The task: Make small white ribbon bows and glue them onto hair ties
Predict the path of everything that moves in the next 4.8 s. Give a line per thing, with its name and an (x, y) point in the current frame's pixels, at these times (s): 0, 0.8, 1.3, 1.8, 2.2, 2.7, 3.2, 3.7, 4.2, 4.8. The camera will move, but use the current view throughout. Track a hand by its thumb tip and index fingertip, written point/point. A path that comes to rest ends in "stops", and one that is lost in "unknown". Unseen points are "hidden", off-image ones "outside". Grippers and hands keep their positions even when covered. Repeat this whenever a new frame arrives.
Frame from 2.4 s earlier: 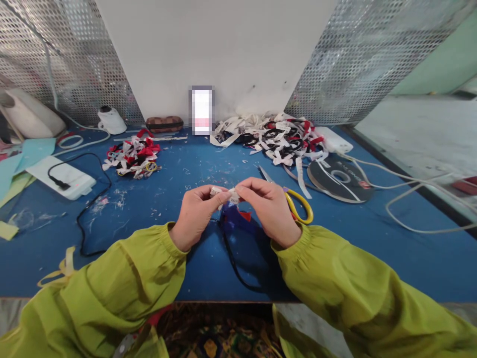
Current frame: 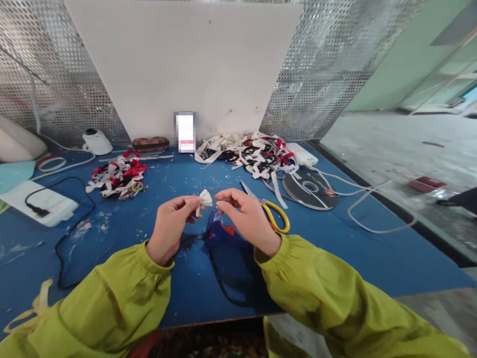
small white ribbon bow: (201, 201) (181, 197) (195, 207) stops
blue hot glue gun: (221, 231) (230, 219) (233, 238) stops
left hand: (204, 194)/(203, 201) (184, 198)/(186, 197) (195, 210)/(197, 204) stops
right hand: (218, 198)/(216, 197) (233, 231)/(228, 222) (220, 248)/(218, 240) (218, 245)/(218, 244) (217, 240)/(220, 243) (219, 243)/(221, 245) stops

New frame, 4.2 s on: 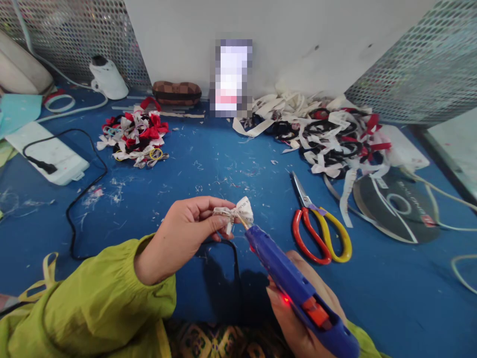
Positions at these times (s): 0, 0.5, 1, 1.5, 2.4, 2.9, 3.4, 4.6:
small white ribbon bow: (236, 212) (234, 211) (234, 209) (229, 207) (210, 200) stops
blue hot glue gun: (294, 284) (291, 283) (287, 286) (328, 288) (320, 239) (305, 281) (295, 302) (308, 334)
left hand: (234, 218)/(239, 207) (234, 216)/(237, 207) (234, 213)/(236, 206) (231, 208)/(228, 206) (204, 185)/(206, 179) (297, 289)/(270, 260) (286, 301)/(274, 306) (259, 284)/(258, 283)
right hand: (270, 279)/(275, 289) (268, 277)/(271, 283) (266, 281)/(271, 287) (296, 291)/(282, 282) (324, 248)/(293, 241) (319, 317)/(272, 291) (300, 344)/(267, 294) outside/(273, 340)

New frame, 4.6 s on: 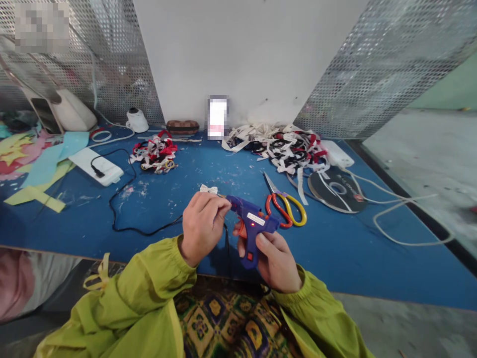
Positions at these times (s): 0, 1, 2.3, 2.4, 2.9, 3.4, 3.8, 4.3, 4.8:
blue hot glue gun: (252, 220) (248, 225) (253, 218) (257, 215) (269, 210) (247, 214) (246, 218) (253, 215) (269, 206)
left hand: (230, 203)/(232, 208) (235, 201)/(233, 207) (231, 203)/(228, 213) (219, 199)/(216, 208) (149, 188)/(156, 182) (230, 209)/(233, 208) (229, 209)/(231, 213) (193, 187)/(194, 195) (149, 184)/(148, 182)
right hand: (254, 232)/(240, 234) (250, 236)/(234, 232) (255, 228)/(241, 224) (260, 224)/(245, 223) (272, 214)/(256, 216) (253, 217)/(237, 226) (253, 221)/(234, 229) (261, 218)/(240, 220) (267, 212)/(256, 212)

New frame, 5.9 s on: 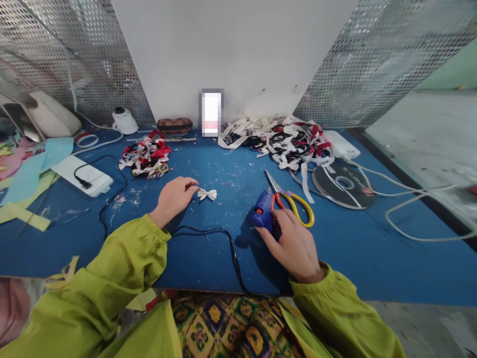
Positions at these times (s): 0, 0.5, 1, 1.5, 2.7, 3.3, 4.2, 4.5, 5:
small white ribbon bow: (207, 194) (207, 194) (207, 194) (207, 194) (181, 164) (192, 172) (189, 171) (191, 171) (195, 172)
blue hot glue gun: (263, 212) (257, 211) (258, 210) (254, 213) (260, 207) (253, 210) (253, 210) (255, 211) (221, 202)
left hand: (195, 187)/(197, 187) (188, 181)/(183, 184) (182, 172)/(173, 183) (192, 176)/(191, 173) (178, 169)/(173, 171) (188, 176)/(184, 179) (184, 175)/(180, 179) (185, 176)/(181, 179) (190, 176)/(185, 180)
right hand: (259, 223)/(266, 214) (257, 221)/(262, 215) (259, 222)/(263, 215) (257, 223)/(261, 217) (258, 219)/(266, 214) (220, 198)/(215, 201) (238, 168)/(239, 163) (260, 225)/(267, 221) (232, 214)/(232, 207)

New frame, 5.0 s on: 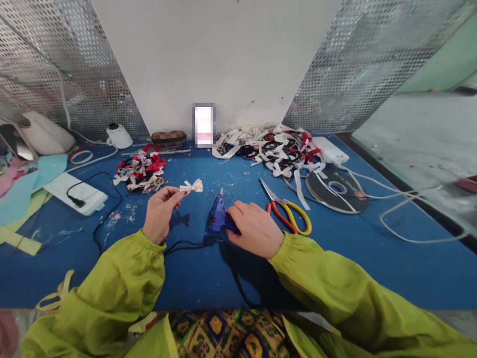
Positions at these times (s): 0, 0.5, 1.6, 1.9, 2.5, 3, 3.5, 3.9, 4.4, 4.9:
small white ribbon bow: (192, 187) (221, 209) (224, 218) (226, 217) (204, 198) (194, 191) (196, 195) (203, 205) (207, 213) (207, 215)
black hair tie: hidden hidden hidden hidden hidden hidden hidden (235, 207) (219, 211) (218, 214)
left hand: (187, 191)/(182, 195) (217, 206)/(210, 214) (166, 189)/(167, 201) (181, 186)/(181, 182) (199, 198)/(200, 205) (190, 192)/(191, 198) (191, 195)/(192, 203) (201, 205)/(198, 212) (206, 214)/(203, 219) (205, 218)/(205, 224)
right hand: (230, 227)/(230, 219) (235, 206)/(223, 209) (229, 214)/(230, 220) (231, 212)/(232, 218) (237, 213)/(232, 200) (253, 150)/(249, 150) (248, 144)/(245, 141) (232, 206)/(226, 205) (220, 220)/(208, 222) (219, 227)/(206, 226)

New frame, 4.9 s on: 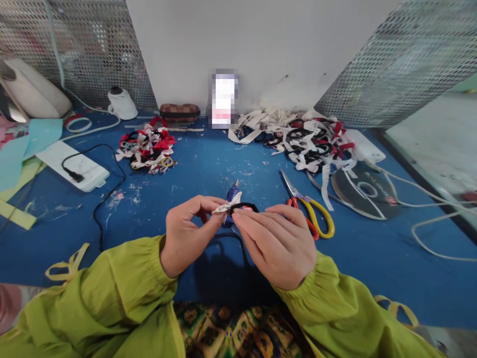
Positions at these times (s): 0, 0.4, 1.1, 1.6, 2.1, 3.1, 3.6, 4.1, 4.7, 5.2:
small white ribbon bow: (227, 206) (230, 206) (229, 206) (235, 216) (236, 211) (242, 206) (242, 204) (251, 197) (246, 207) (239, 222)
black hair tie: (244, 207) (244, 209) (243, 209) (239, 221) (254, 219) (261, 214) (261, 213) (271, 210) (243, 211) (241, 226)
left hand: (226, 210)/(226, 217) (227, 212)/(229, 217) (231, 205)/(224, 213) (235, 215)/(231, 218) (214, 209)/(231, 209) (210, 178)/(200, 203) (215, 185)/(183, 200) (187, 176)/(180, 159) (248, 217)/(241, 208) (235, 224)/(235, 226)
right hand: (243, 222)/(229, 219) (242, 223)/(225, 219) (262, 211)/(249, 200) (239, 218)/(238, 216) (243, 213)/(244, 212) (251, 205)/(251, 205) (251, 205)/(251, 206) (261, 201)/(260, 201) (252, 211)/(249, 212) (242, 225)/(240, 227)

